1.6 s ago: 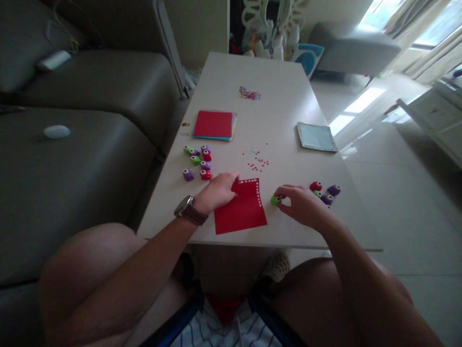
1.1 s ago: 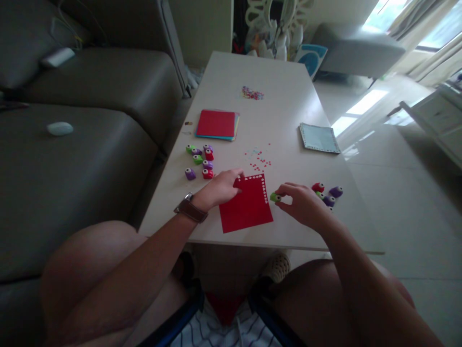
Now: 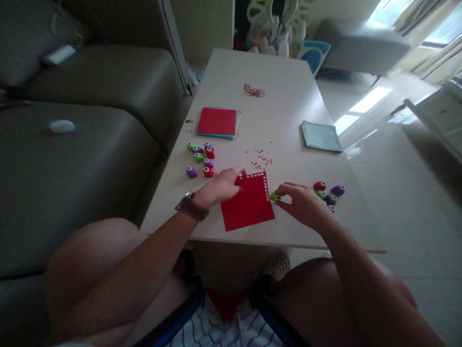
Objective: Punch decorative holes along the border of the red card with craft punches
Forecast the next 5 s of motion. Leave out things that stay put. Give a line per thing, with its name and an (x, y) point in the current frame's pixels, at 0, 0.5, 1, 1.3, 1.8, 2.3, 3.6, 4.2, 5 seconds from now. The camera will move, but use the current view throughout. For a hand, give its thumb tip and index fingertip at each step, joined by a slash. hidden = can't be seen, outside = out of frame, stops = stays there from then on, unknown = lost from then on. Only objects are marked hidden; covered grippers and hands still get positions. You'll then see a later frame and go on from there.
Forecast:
green craft punch: (275, 197) (275, 199) (272, 204) (272, 203) (269, 204) (266, 206) (267, 206) (275, 196) (289, 190)
left hand: (240, 189)/(247, 181) (239, 189)/(247, 182) (238, 189)/(246, 179) (249, 199)/(248, 185) (252, 210)/(247, 200) (252, 210)/(248, 200) (268, 201)/(250, 198) (254, 209)/(247, 200) (254, 211)/(248, 200)
right hand: (278, 201)/(276, 199) (277, 201)/(274, 200) (276, 206)/(268, 203) (276, 206)/(269, 204) (269, 208)/(265, 205) (267, 204)/(264, 207) (260, 203)/(274, 204) (275, 196)/(278, 191) (287, 194)/(277, 189)

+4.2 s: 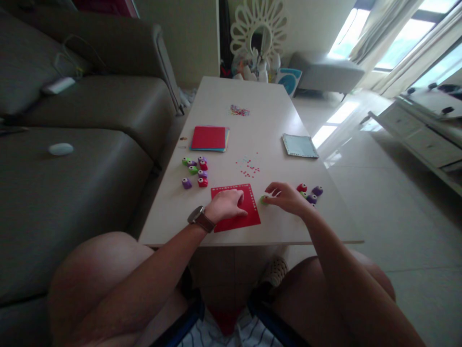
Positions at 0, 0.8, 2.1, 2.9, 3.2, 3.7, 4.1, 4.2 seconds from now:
green craft punch: (264, 200) (275, 193) (274, 194) hidden hidden hidden hidden hidden
right hand: (264, 200)/(266, 196) (274, 197)/(265, 193) (279, 195)/(265, 189) (275, 199)/(258, 187) (270, 195)/(253, 178) (273, 192)/(259, 178) stops

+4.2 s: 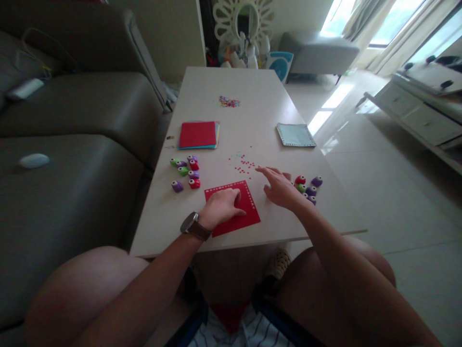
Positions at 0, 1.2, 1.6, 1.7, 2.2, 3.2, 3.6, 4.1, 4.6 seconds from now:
green craft punch: hidden (239, 193) hidden hidden hidden (187, 191) stops
purple craft punch: hidden (312, 200) (312, 200) (312, 200) (312, 200) (312, 200) (285, 193) (264, 199) (263, 202)
left hand: (244, 213)/(238, 204) (243, 198)/(240, 194) unknown
right hand: (268, 186)/(256, 171) (247, 203)/(236, 191) (251, 206)/(242, 206) (251, 207)/(242, 206) (276, 184)/(271, 184) (315, 202)/(316, 202) (291, 196)/(292, 195) (272, 203)/(269, 202) (268, 205)/(268, 205)

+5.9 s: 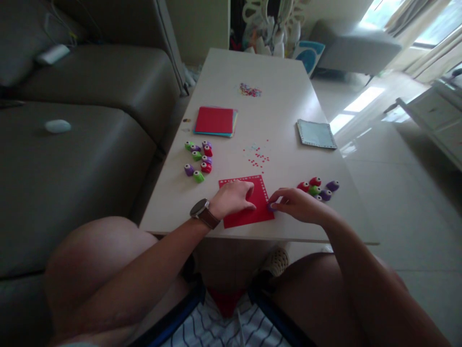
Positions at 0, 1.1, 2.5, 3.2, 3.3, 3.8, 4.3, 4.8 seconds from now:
purple craft punch: (272, 206) (272, 204) (290, 199) (290, 202) (290, 202) (286, 199) (262, 203) (212, 186)
left hand: (254, 208)/(249, 199) (273, 206)/(254, 196) (249, 215)/(251, 201) (259, 260)/(268, 242) (260, 261)/(268, 242) (263, 227)/(271, 215) (269, 213)/(268, 202) (214, 190)/(215, 185)
right hand: (272, 206)/(269, 207) (264, 205)/(275, 205) (292, 202)/(287, 199) (283, 189)/(277, 177) (285, 192)/(280, 183) (291, 204)/(282, 197) (266, 212)/(264, 203) (269, 206)/(266, 207)

